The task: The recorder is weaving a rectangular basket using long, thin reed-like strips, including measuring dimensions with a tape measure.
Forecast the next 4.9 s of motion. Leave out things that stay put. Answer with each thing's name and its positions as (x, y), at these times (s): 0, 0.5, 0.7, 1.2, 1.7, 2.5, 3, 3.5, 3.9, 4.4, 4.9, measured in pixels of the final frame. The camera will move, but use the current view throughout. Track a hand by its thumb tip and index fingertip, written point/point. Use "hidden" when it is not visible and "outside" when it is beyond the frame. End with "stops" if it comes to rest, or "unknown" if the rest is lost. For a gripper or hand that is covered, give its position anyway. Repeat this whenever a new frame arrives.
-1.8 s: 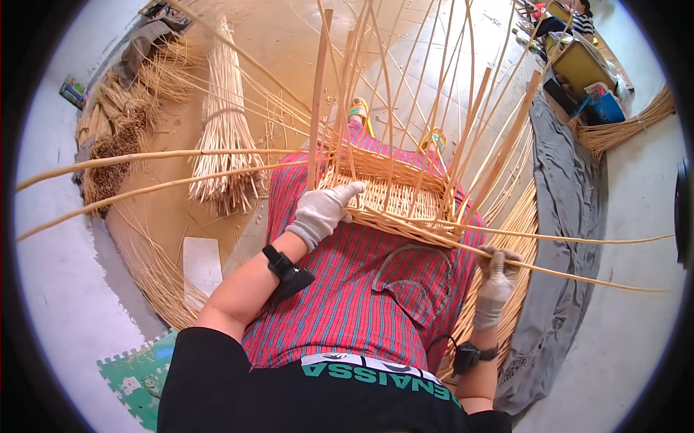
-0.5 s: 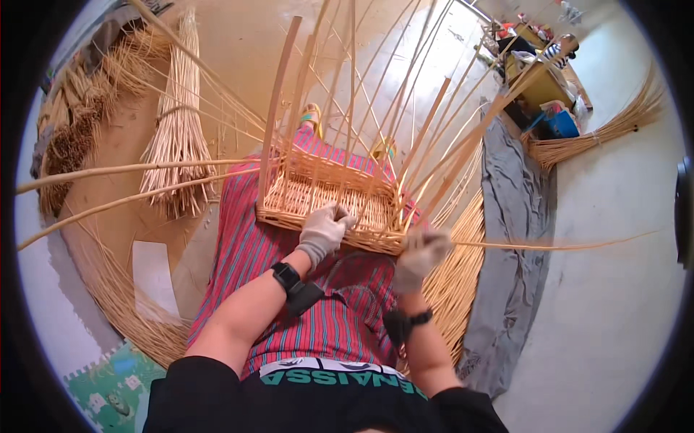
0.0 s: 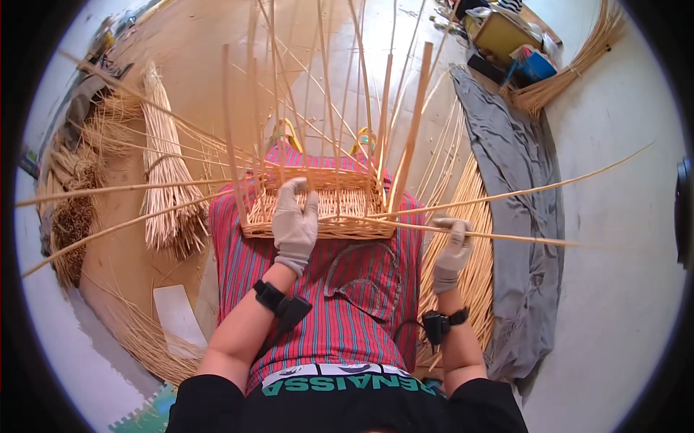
rectangular wicker basket: (320, 204) (321, 206) (323, 205) (314, 206) (309, 207) (304, 202) (298, 200) (312, 204) (320, 214) (267, 204) (249, 194)
left hand: (332, 192)/(321, 188) (374, 206)/(371, 213) (372, 206)/(367, 215) (343, 223)/(346, 191) (343, 231)/(339, 213) (249, 178)/(251, 190) (239, 180)/(245, 202) (233, 188)/(247, 201) (216, 191)/(227, 198) (197, 179)/(203, 186) (192, 178)/(197, 182)
right hand: (456, 220)/(443, 217) (439, 176)/(442, 171) (395, 134)/(400, 96) (381, 223)/(394, 187) (355, 228)/(372, 211) (395, 133)/(413, 106) (425, 97)/(442, 70) (339, 167)/(343, 151) (421, 254)/(425, 249) (355, 344)/(355, 341) (342, 316)/(343, 314)

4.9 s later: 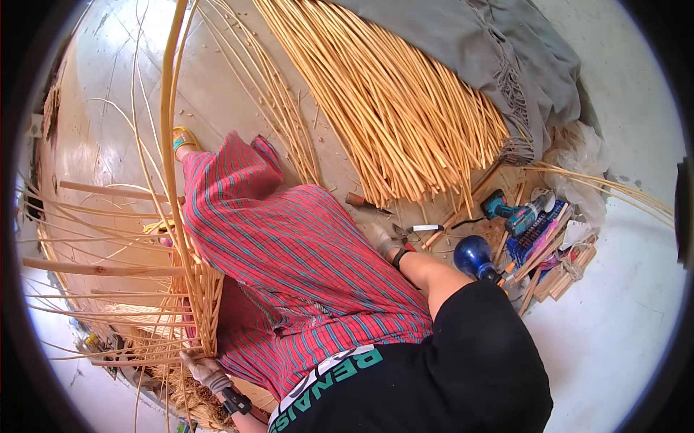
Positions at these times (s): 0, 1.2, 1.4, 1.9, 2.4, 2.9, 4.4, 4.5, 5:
rectangular wicker basket: (197, 298) (219, 269) (221, 262) (215, 247) (204, 261) (195, 286) stops
small white tape measure: hidden hidden hidden hidden hidden (149, 350) hidden hidden (70, 228)
left hand: (180, 353)/(184, 345) (191, 356)/(195, 350) (196, 350)/(199, 344) (199, 334)/(196, 326) (196, 349)/(188, 350) (143, 354)/(134, 349) (89, 335)/(85, 326) (89, 334)/(85, 326) (98, 351)/(92, 354)
right hand: (354, 240)/(354, 234) (342, 181)/(340, 176) (335, 179)/(338, 175) (309, 165)/(313, 159) (363, 176)/(366, 164) (146, 361)/(122, 345) unknown

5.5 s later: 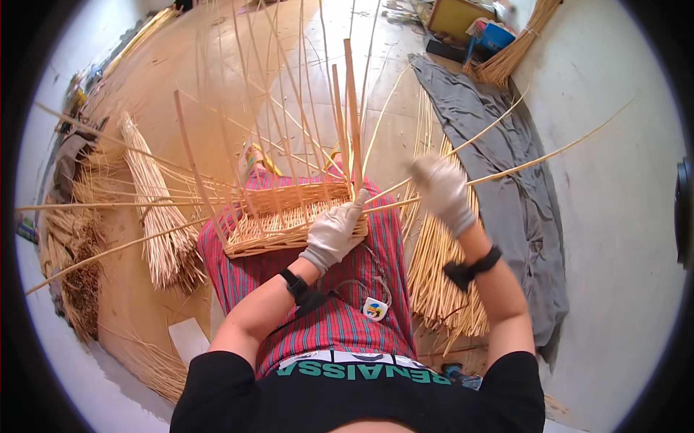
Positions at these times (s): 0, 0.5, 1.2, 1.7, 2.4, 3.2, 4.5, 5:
single thin reed strip: hidden hidden hidden hidden hidden hidden (452, 262) (519, 392)
left hand: (363, 236)/(363, 189) (361, 234)/(359, 188) (271, 200)/(284, 205) (342, 112)/(346, 118) (325, 237)/(331, 232) (338, 287)/(342, 296) (419, 277)/(420, 273) (407, 262)/(414, 260)
right hand: (407, 184)/(409, 178) (422, 204)/(432, 197) (343, 208)/(364, 200) (347, 200)/(362, 194) (360, 208)/(370, 192) (412, 254)/(420, 254) (446, 266)/(445, 263) (565, 390)/(562, 379)

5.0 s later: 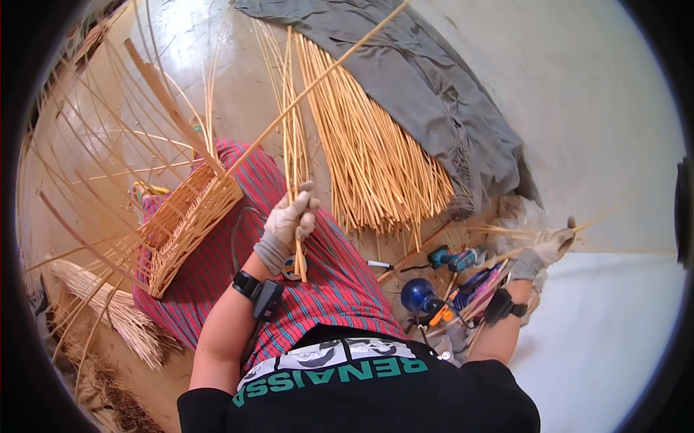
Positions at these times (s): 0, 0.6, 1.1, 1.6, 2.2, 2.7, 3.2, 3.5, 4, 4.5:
small bunch of reed strips: (295, 173) (294, 165) (293, 171) (298, 164) (300, 161) (300, 168) (296, 171) (294, 170) (291, 169) (266, 169)
single thin reed strip: (520, 250) (501, 264) (539, 238) (555, 242) (558, 221) (538, 224) (538, 224) (538, 224) (538, 224) hidden
left hand: (302, 192)/(311, 185) (298, 197)/(307, 188) (301, 198)/(307, 188) (302, 199)/(308, 190) (302, 200)/(307, 190) (313, 200)/(314, 189) (310, 205)/(312, 190) (311, 204)/(312, 190) (303, 203)/(307, 189) (272, 212)/(281, 213)
right hand: (569, 230)/(559, 218) (481, 245)/(481, 236) (552, 234)/(549, 238) (572, 230)/(572, 236) (558, 224)/(558, 231) (451, 240)/(449, 245) (364, 412)/(365, 389) (318, 418)/(326, 391) (270, 353)/(290, 333) (339, 196)/(344, 183)

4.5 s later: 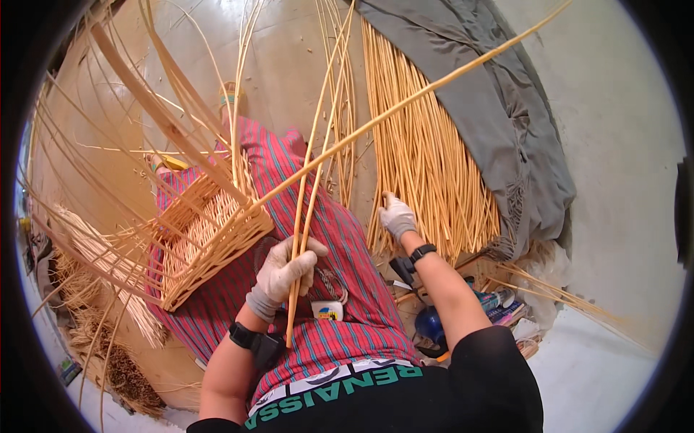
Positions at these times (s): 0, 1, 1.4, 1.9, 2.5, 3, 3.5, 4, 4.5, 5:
small bunch of reed strips: (309, 195) (313, 191) (311, 191) (310, 196) (311, 195) (311, 197) (397, 176) (364, 156) (352, 144) (370, 177)
left hand: (311, 256)/(320, 253) (309, 264)/(322, 258) (309, 263)/(322, 257) (310, 267)/(322, 259) (308, 267)/(321, 259) (308, 264)/(320, 258) (334, 251)/(345, 222) (391, 214)/(378, 187) (364, 212)/(362, 228) (353, 268)/(383, 268)
right hand: (381, 207)/(388, 192) (392, 198)/(394, 188) (378, 196)/(378, 192) (374, 191)/(388, 174) (367, 194)/(378, 187) (363, 203)/(368, 202) (393, 194)/(383, 197) (381, 184)/(370, 195) (385, 263)/(389, 234) (344, 167)/(350, 145)

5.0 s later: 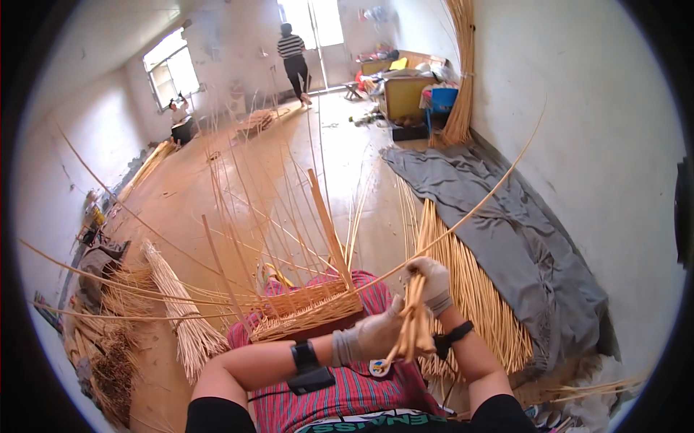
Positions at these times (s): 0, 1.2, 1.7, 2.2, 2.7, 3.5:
small bunch of reed strips: (418, 281) (349, 340) (316, 363) (298, 365) stops
single long reed strip: hidden hidden hidden (286, 329) (338, 286) (382, 271)
left hand: (403, 322)/(418, 316) (136, 417)/(141, 414) (221, 378)/(215, 375) (227, 368)/(220, 360) (280, 348)/(280, 343) (280, 342)/(267, 326)
right hand: (406, 279)/(410, 267) (305, 377)/(301, 368) (373, 333)/(372, 327) (353, 293)/(351, 290) (315, 302)/(316, 292) (374, 280)/(379, 277)

